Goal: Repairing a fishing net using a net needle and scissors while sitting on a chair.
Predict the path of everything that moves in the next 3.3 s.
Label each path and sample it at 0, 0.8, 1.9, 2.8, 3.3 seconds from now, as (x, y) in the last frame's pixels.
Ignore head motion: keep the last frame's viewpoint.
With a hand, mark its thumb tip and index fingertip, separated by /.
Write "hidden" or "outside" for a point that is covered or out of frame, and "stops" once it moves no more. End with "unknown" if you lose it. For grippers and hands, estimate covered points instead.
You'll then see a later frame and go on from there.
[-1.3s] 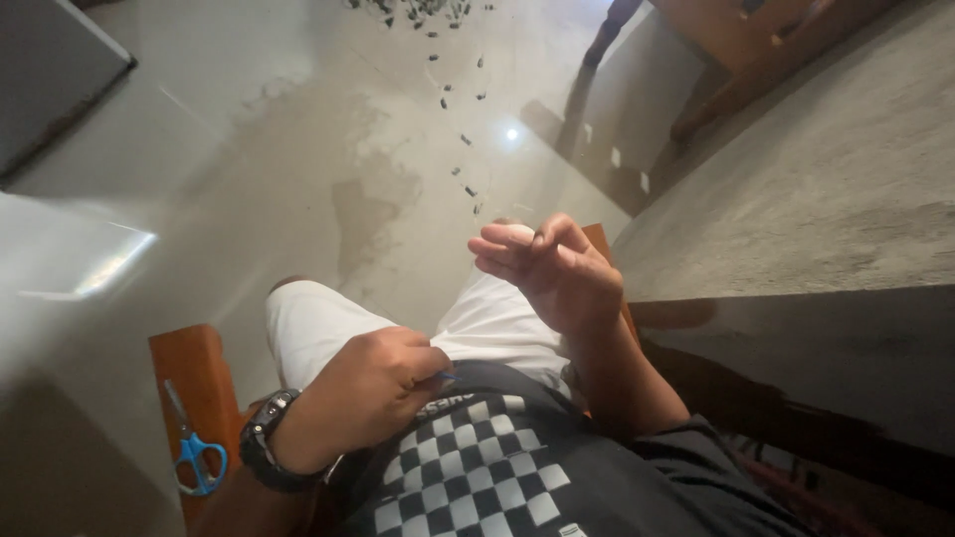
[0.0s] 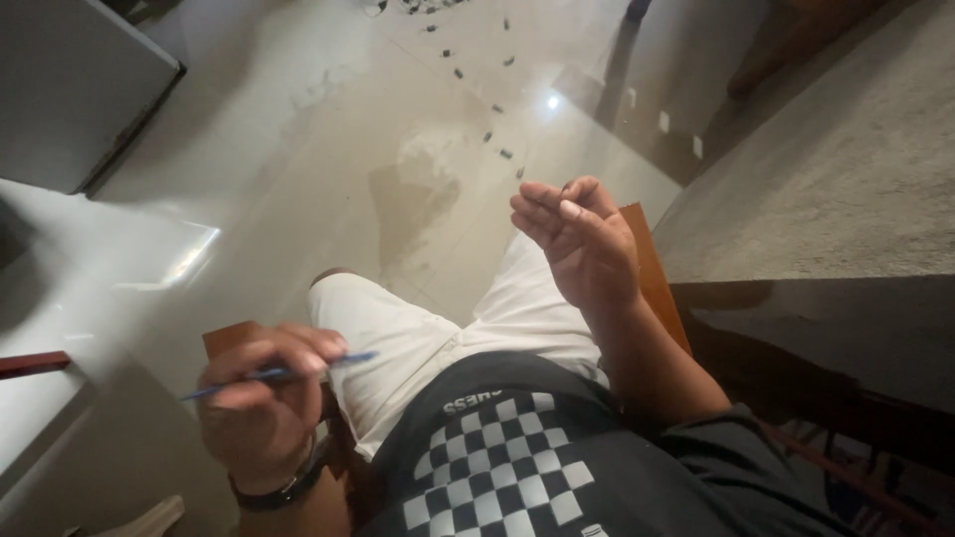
blue net needle: (278, 374) (545, 202) (580, 219) (515, 354) (501, 273)
clear fishing net with small dark weights: (500, 113) (512, 125) (506, 133) (492, 182) (494, 179)
left hand: (247, 392)/(275, 346) (487, 207)/(524, 202) (582, 230)/(590, 212) (518, 295)/(516, 255) (493, 251)/(490, 235)
right hand: (565, 210)/(568, 203) (590, 225)/(606, 226) (565, 250)/(570, 235) (567, 240)/(587, 228) (564, 244)/(578, 233)

